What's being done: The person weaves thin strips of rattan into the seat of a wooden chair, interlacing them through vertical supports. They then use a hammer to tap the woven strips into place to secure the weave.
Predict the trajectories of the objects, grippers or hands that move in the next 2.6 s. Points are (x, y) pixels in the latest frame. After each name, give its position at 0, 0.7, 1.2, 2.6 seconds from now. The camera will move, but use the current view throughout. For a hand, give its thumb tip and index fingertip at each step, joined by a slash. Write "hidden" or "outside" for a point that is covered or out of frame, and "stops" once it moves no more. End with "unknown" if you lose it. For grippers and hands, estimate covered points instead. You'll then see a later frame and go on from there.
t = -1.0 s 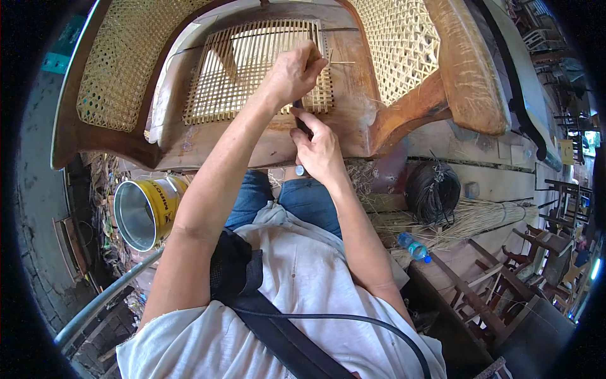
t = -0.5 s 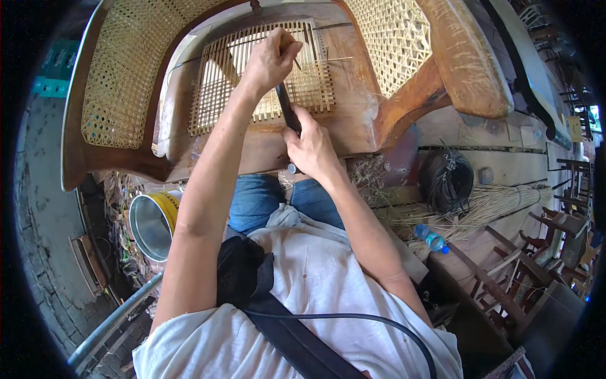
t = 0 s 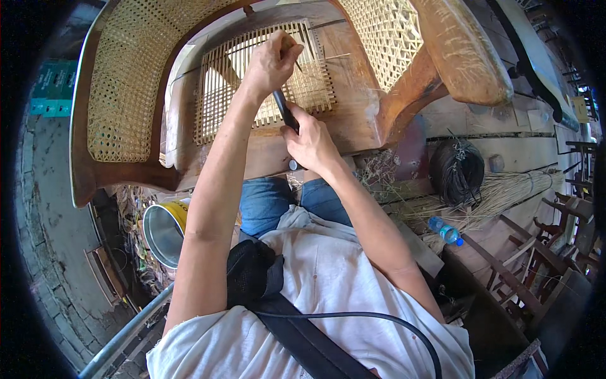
hammer with dark handle: (290, 121) (300, 100) (297, 103) (292, 116)
right hand: (287, 129)/(289, 106) (298, 111)/(296, 93) (299, 112)/(298, 92) (295, 125)/(287, 113)

